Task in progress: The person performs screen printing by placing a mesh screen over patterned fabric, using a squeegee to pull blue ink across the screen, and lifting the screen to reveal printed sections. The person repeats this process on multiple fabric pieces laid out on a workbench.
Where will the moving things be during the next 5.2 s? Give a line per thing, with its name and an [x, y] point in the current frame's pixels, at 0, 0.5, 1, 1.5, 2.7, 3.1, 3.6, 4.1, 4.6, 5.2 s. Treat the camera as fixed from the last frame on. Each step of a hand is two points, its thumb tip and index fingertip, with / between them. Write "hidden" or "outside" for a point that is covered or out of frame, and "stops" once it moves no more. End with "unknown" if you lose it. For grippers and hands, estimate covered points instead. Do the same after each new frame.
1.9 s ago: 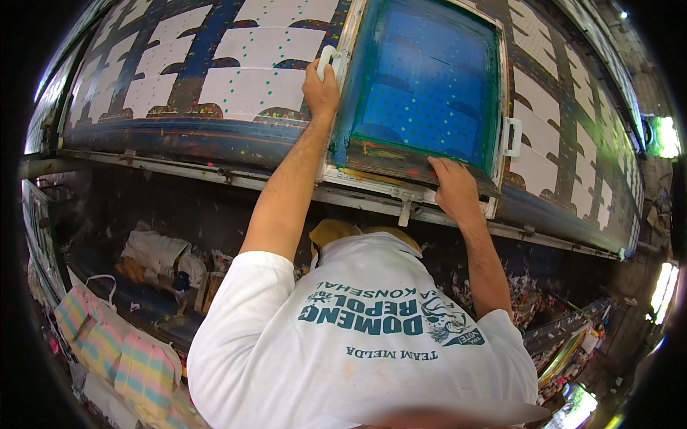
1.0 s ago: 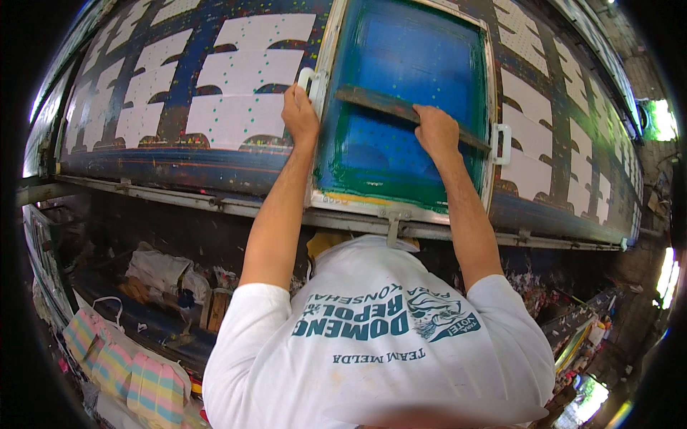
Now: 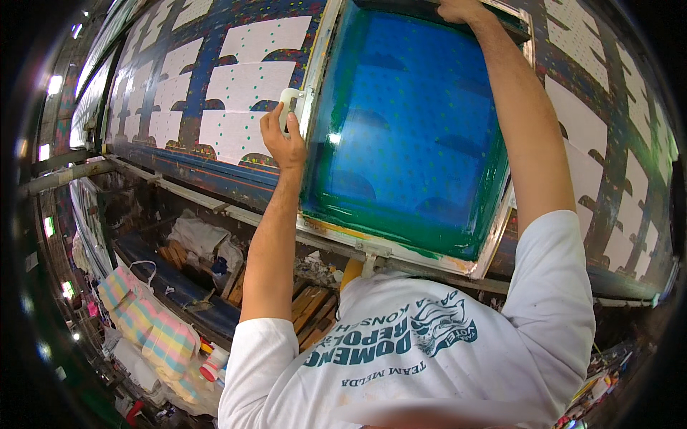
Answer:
blue mesh printing screen with white handles: [412, 122] [410, 128] [407, 128] [419, 117] [428, 120] [460, 116] [561, 158] [575, 175] [566, 174] [554, 177]
paint-stained wooden squeegee: [440, 14] [422, 122] [394, 218] [387, 236] [388, 238] [405, 238] [521, 261] [536, 272] [526, 265] [535, 270]
left hand: [292, 115]/[282, 105] [290, 109]/[288, 97] [288, 104]/[294, 93] [291, 100]/[295, 101] [282, 109]/[272, 99] [285, 92]/[284, 82] [429, 114]/[423, 100] [458, 146]/[452, 129] [458, 138]/[449, 126] [478, 144]/[466, 131]
right hand: [446, 11]/[445, 10] [434, 128]/[428, 120] [408, 226]/[402, 210] [400, 252]/[393, 227] [532, 187]/[518, 180] [561, 193]/[551, 179] [606, 219]/[604, 207] [607, 231]/[606, 218] [604, 229]/[602, 218] [542, 294]/[546, 279]

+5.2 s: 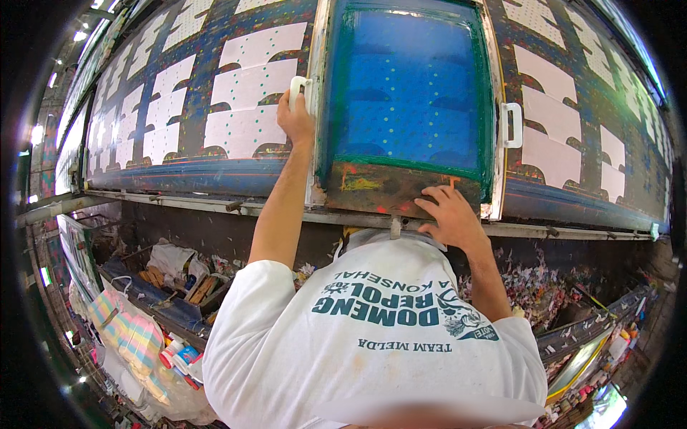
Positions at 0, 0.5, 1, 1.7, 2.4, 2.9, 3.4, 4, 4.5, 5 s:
paint-stained wooden squeegee: [403, 192] [408, 188] [414, 172] [403, 20] [407, 9] [411, 59] [415, 162] [409, 187] [408, 200] [409, 202]
left hand: [298, 95]/[292, 91] [306, 94]/[298, 88] [306, 96]/[298, 90] [300, 103]/[289, 94] [295, 103]/[284, 94] [297, 98]/[286, 91] [302, 92]/[291, 86] [301, 91]/[292, 88] [288, 92]/[282, 91] [284, 94]/[281, 96]
right hand: [429, 221]/[423, 200] [433, 210]/[409, 188] [423, 184]/[412, 160] [407, 21]/[404, 17] [413, 7]/[411, 6] [419, 58]/[413, 55] [426, 169]/[416, 158] [421, 200]/[407, 178] [429, 229]/[425, 202] [528, 189]/[530, 174]

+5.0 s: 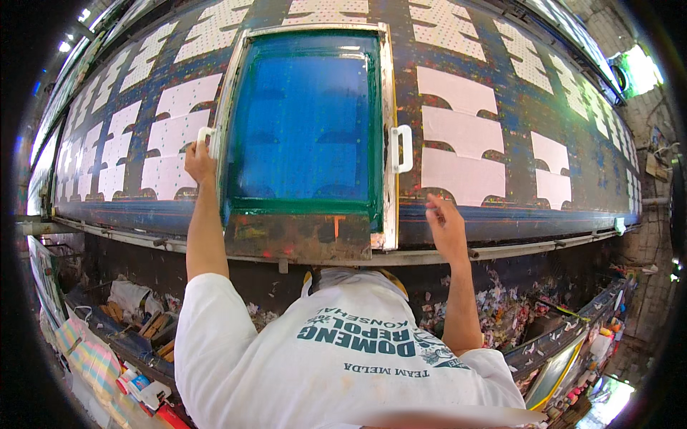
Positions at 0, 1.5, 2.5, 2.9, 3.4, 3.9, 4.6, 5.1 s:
blue mesh printing screen with white handles: [306, 131] [456, 139] [466, 146] [449, 151] [456, 153] [458, 151] [451, 156] [448, 157]
paint-stained wooden squeegee: [298, 237] [460, 233] [464, 232] [454, 232] [466, 215] [465, 206] [460, 78] [464, 78]
left hand: [201, 142]/[201, 143] [325, 128]/[329, 127] [351, 137]/[352, 134] [357, 135]/[350, 132] [366, 135]/[358, 131] [368, 136]/[363, 132] [360, 140]/[354, 141] [356, 140]/[348, 146]
right hand: [429, 213]/[431, 197] [529, 166]/[523, 162] [530, 181]/[528, 175] [481, 250]/[476, 235] [486, 223]/[477, 208] [480, 215]/[474, 196] [456, 81]/[453, 76] [460, 81]/[455, 77]

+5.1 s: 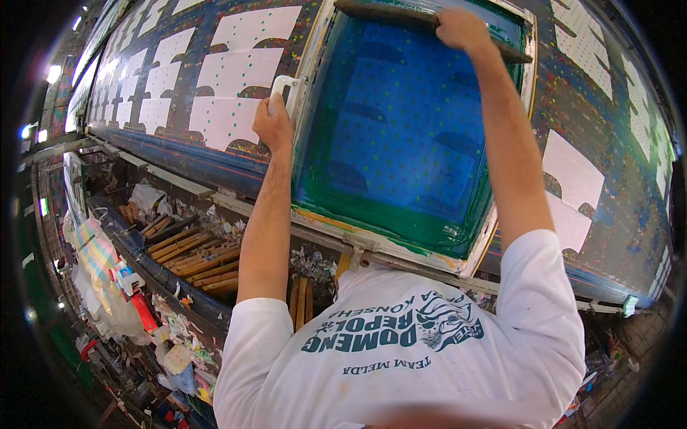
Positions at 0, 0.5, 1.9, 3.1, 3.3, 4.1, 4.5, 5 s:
blue mesh printing screen with white handles: [410, 127] [407, 124] [405, 126] [408, 109] [409, 109] [414, 110] [406, 117] [403, 121]
paint-stained wooden squeegee: [435, 23] outside [393, 198] outside outside [448, 44] [442, 143] [399, 203]
left hand: [276, 95]/[276, 99] [277, 97]/[276, 99] [275, 85]/[295, 91] [276, 102]/[278, 100] [276, 103]/[276, 101] [276, 96]/[281, 96] [283, 90]/[289, 90] [282, 86]/[295, 89]
right hand: [445, 29]/[442, 24] outside [398, 224]/[388, 204] [447, 2]/outside outside [449, 44]/[450, 46] [435, 160]/[440, 157] [399, 220]/[394, 204]

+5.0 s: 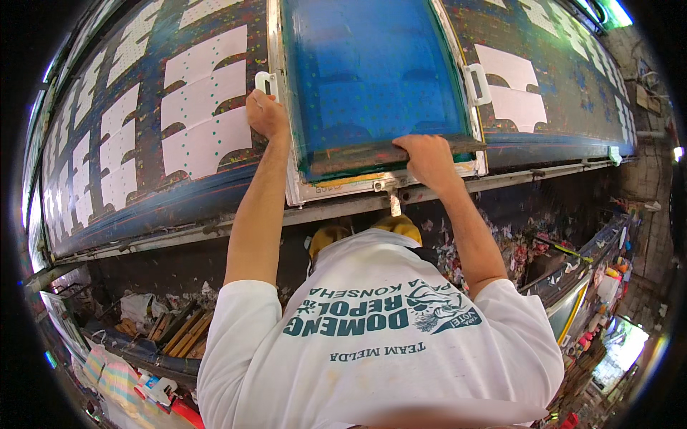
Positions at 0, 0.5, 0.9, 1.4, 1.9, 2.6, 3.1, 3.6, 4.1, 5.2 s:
blue mesh printing screen with white handles: [370, 80] [405, 84] [411, 69] [411, 62] [451, 49] [560, 74] [572, 88] [568, 97] [564, 110] [572, 96]
paint-stained wooden squeegee: [395, 153] [390, 157] [385, 179] [385, 183] [386, 187] [498, 160] [520, 162] [523, 159] [520, 156] [516, 56]
left hand: [256, 89]/[265, 93] [256, 87]/[257, 93] [252, 89]/[250, 95] [248, 96]/[247, 99] [240, 104]/[240, 105] [373, 59]/[363, 58] [424, 74]/[416, 67] [420, 76]/[413, 69] [433, 72]/[422, 68] [444, 72]/[438, 73]
right hand: [410, 152]/[399, 142] [413, 163]/[402, 153] [414, 191]/[403, 169] [479, 90]/[472, 97] [485, 86]/[474, 97] [549, 91]/[540, 100] [557, 102]/[549, 110] [560, 115]/[557, 110] [543, 167]/[538, 154] [511, 59]/[506, 53]

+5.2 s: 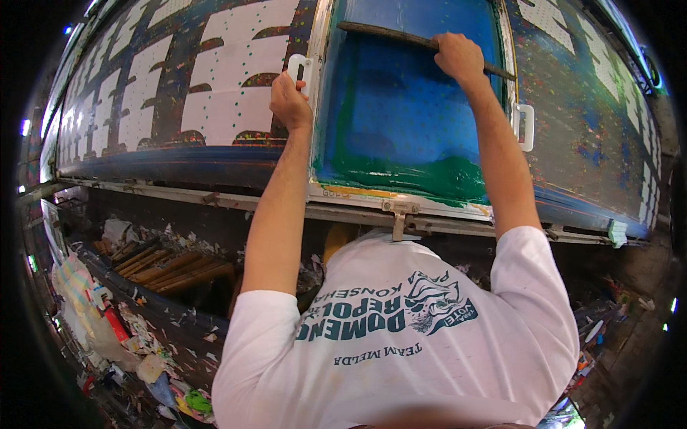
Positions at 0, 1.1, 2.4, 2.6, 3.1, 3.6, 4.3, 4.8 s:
blue mesh printing screen with white handles: [411, 94] [410, 94] [408, 129] [408, 129] [412, 86] [412, 87] [388, 75] [183, 191]
paint-stained wooden squeegee: [429, 44] [421, 159] [405, 254] [405, 254] [405, 254] [423, 228] [396, 347] [173, 408]
left hand: [284, 73]/[296, 74] [285, 72]/[297, 78] [261, 81]/[267, 74] [265, 86]/[274, 80] [296, 77]/[301, 79] [298, 89]/[299, 85] [245, 103]/[222, 84] [135, 255]/[125, 231]
right hand: [441, 53]/[437, 44] [443, 168]/[435, 153] [312, 193]/[303, 145] [295, 271]/[262, 243] [508, 120]/[516, 104] [524, 118]/[511, 116] [536, 99]/[520, 99] [386, 68]/[372, 82]

